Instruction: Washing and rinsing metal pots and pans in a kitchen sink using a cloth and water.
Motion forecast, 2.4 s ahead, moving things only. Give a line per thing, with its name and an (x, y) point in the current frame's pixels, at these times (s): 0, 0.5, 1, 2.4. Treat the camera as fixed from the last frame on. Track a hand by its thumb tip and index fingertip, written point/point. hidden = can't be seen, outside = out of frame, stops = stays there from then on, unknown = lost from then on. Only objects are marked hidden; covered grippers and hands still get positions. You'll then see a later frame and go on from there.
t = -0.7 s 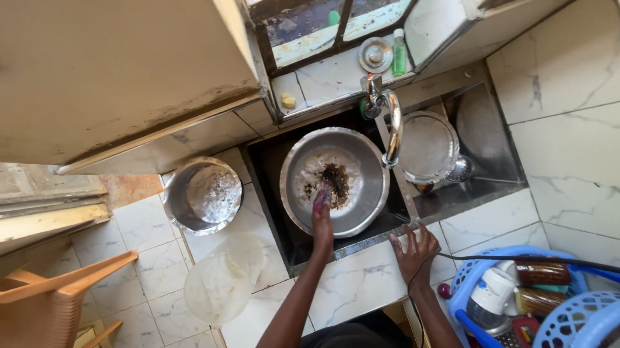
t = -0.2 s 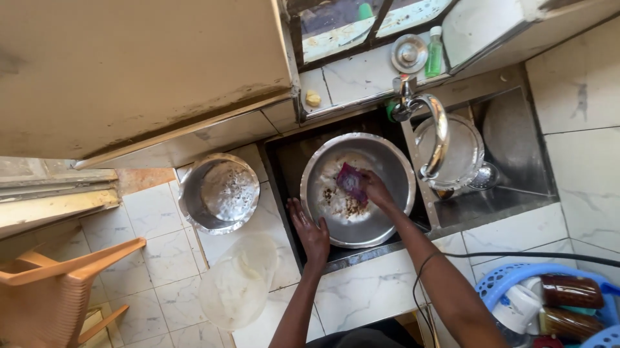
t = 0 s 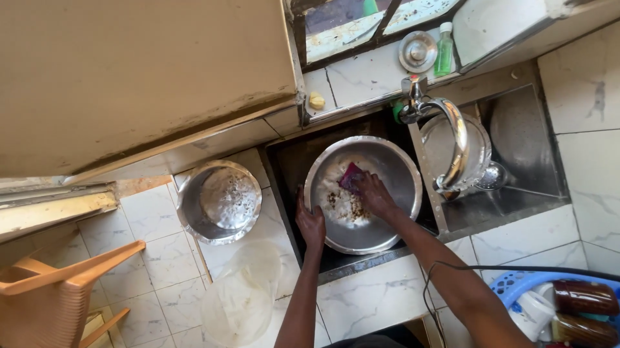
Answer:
large metal pot with burnt residue: (362, 194) (354, 184) (362, 170) (356, 165)
purple scouring cloth: (353, 178) (334, 178) (337, 179) (337, 162)
left hand: (316, 207)/(299, 185) (316, 207)/(304, 174) (317, 193)/(306, 170) (323, 200)/(306, 170)
right hand: (356, 195)/(354, 178) (335, 188)/(338, 176) (335, 187)/(337, 183) (342, 165)/(336, 182)

